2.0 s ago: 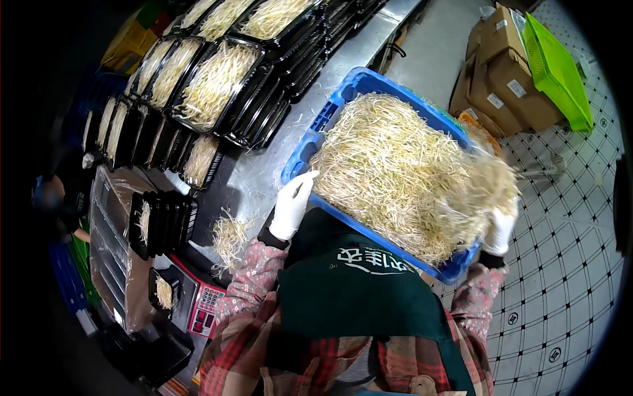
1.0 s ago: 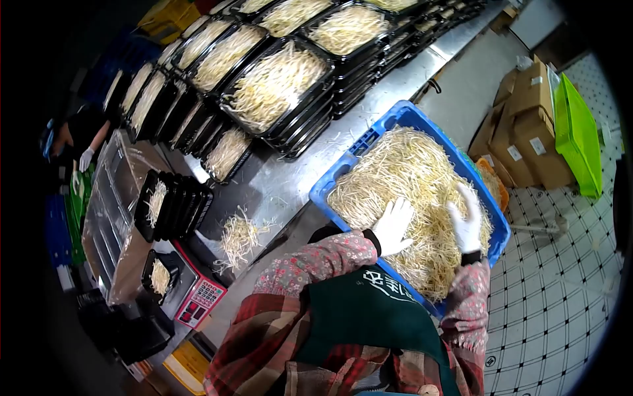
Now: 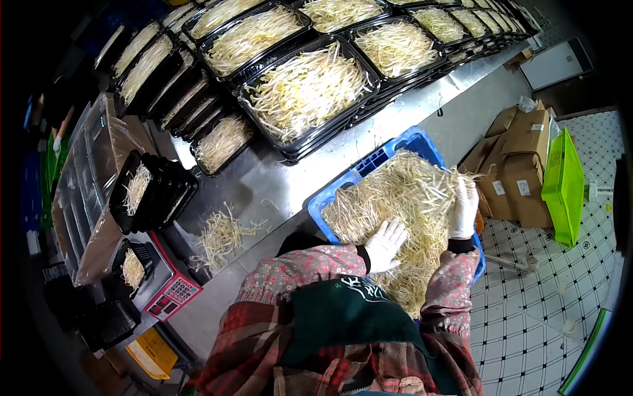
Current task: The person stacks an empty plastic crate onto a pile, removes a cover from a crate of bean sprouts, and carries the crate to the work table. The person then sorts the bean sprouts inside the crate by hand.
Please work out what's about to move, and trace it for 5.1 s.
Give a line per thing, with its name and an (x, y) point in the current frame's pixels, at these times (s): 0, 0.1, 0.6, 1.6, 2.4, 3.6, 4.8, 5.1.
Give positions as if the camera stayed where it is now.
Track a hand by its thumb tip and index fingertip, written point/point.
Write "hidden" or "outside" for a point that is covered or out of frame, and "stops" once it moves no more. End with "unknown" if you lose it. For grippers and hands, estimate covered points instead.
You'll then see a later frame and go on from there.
handful of bean sprouts: hidden hidden (378, 184) (415, 161) hidden hidden hidden hidden
left hand: (398, 260)/(405, 231) (405, 252)/(410, 228) (406, 230)/(414, 223) (415, 223)/(416, 203) (409, 190)/(412, 182) (405, 175)/(407, 162) (421, 211)/(424, 196) (406, 186)/(405, 168)
right hand: (455, 179)/(451, 174) (448, 173)/(445, 169) (380, 191)/(385, 182) (422, 172)/(427, 161) (447, 324)/(455, 326) (464, 326)/(469, 327) (440, 185)/(443, 183) (428, 181)/(431, 176)

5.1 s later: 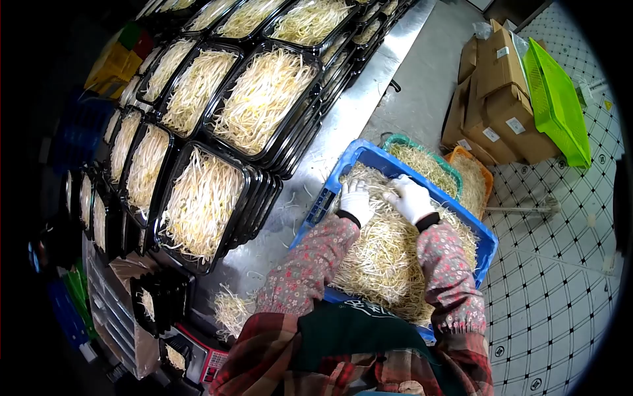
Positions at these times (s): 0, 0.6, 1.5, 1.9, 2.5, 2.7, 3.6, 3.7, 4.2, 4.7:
handful of bean sprouts: (388, 190) (450, 201) hidden hidden hidden hidden hidden hidden hidden hidden
handful of bean sprouts: hidden hidden hidden hidden (369, 194) (488, 218) hidden hidden hidden hidden
handful of bean sprouts: hidden hidden hidden hidden hidden hidden hidden (315, 245) (318, 250) (332, 250)
left hand: (374, 203)/(367, 184) (374, 216)/(368, 200) (380, 229)/(370, 209) (387, 237)/(375, 217) (390, 247)/(379, 225) (392, 237)/(379, 215) (363, 239)/(374, 227) (361, 239)/(381, 231) (363, 252)/(374, 249) (377, 262)/(389, 247)
right hand: (388, 197)/(392, 187) (454, 206)/(456, 195) (469, 246)/(473, 232) (328, 224)/(339, 182) (384, 183)/(380, 175) (518, 222)/(509, 203) (323, 253)/(335, 213) (314, 259)/(325, 221) (320, 264)/(325, 237) (338, 237)/(338, 227)

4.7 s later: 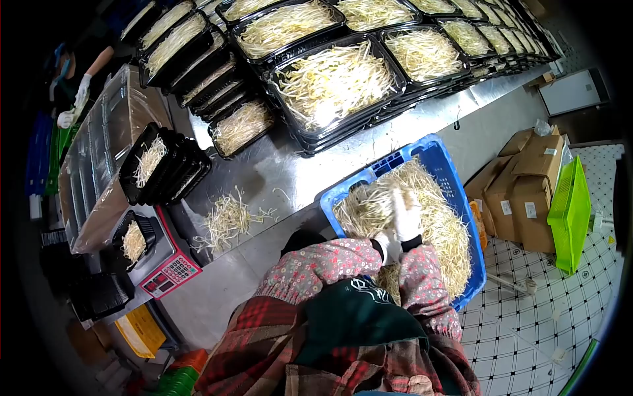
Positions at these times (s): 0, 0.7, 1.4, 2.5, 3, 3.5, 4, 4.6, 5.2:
handful of bean sprouts: hidden hidden hidden hidden hidden (384, 249) (476, 340) hidden hidden
left hand: (411, 235)/(420, 231) (410, 252)/(419, 224) (393, 286)/(386, 266) (395, 277)/(385, 269) (385, 282)/(378, 275) (347, 246)/(355, 236) (378, 211)/(381, 200) (358, 196)/(363, 186) (263, 227)/(270, 216)
right hand: (394, 195)/(395, 189) (445, 341)/(452, 343) (346, 217)/(348, 210) (368, 264)/(359, 244) (364, 256)/(357, 241) (386, 260)/(383, 247) (477, 349)/(488, 347) (464, 311)/(479, 306) (347, 231)/(340, 223)

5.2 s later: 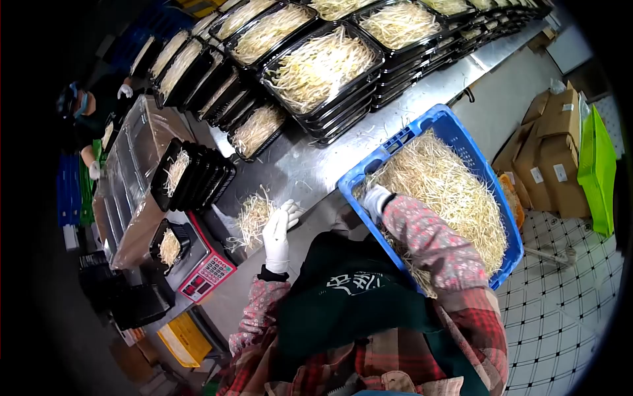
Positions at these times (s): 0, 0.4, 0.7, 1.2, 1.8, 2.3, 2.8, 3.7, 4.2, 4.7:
handful of bean sprouts: hidden hidden hidden hidden (376, 206) (437, 211) (498, 327) hidden hidden hidden
left hand: (283, 213)/(290, 202) (289, 215)/(296, 205) (285, 224)/(290, 213) (283, 226)/(287, 216) (292, 217)/(298, 208) (327, 204)/(334, 195) (390, 203)/(394, 198) (313, 202)/(319, 196) (325, 202)/(331, 196) (335, 190)/(340, 183)
right hand: (373, 215)/(366, 207) (378, 221)/(368, 205) (389, 219)/(383, 211) (364, 209)/(360, 201) (378, 221)/(382, 217) (437, 224)/(446, 202) (491, 329)/(501, 332) (375, 220)/(371, 213) (487, 248)/(485, 242) (472, 311)/(480, 305)

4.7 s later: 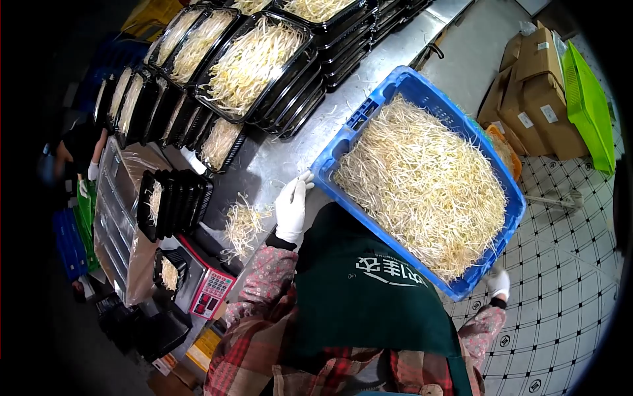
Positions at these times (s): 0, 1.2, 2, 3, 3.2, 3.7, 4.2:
handful of bean sprouts: hidden hidden hidden (385, 202) (437, 218) (511, 284) hidden
left hand: (302, 183)/(308, 174) (269, 220)/(274, 213) (261, 254)/(264, 243) (268, 245)/(275, 233) (297, 229)/(307, 217) (364, 182)/(364, 176) (353, 191)/(348, 189)
right hand: (483, 275)/(490, 268) (333, 182)/(331, 177) (381, 201)/(381, 198) (375, 216)/(379, 194) (446, 230)/(455, 210) (513, 295)/(520, 293) (464, 306)/(466, 306)

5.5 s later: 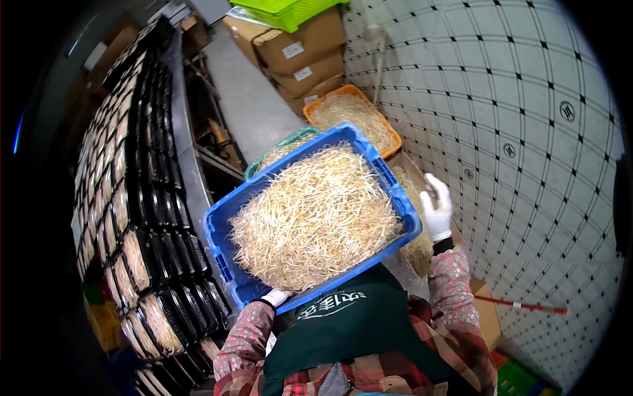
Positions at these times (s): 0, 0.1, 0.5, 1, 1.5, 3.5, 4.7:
heap of bean sprouts: (312, 218) (312, 218) (302, 223) (294, 234) (291, 239) (287, 237) (298, 229)
left hand: (293, 292)/(294, 287) (294, 292)/(294, 286) (298, 283)/(299, 285) (277, 283)/(290, 286) (271, 243)/(284, 252) (281, 373)/(282, 360) (245, 227)/(238, 222)
right hand: (422, 196)/(429, 179) (372, 207)/(370, 186) (294, 267)/(259, 239) (280, 250)/(251, 230) (259, 233)/(237, 215) (298, 288)/(299, 286) (249, 208)/(242, 196)

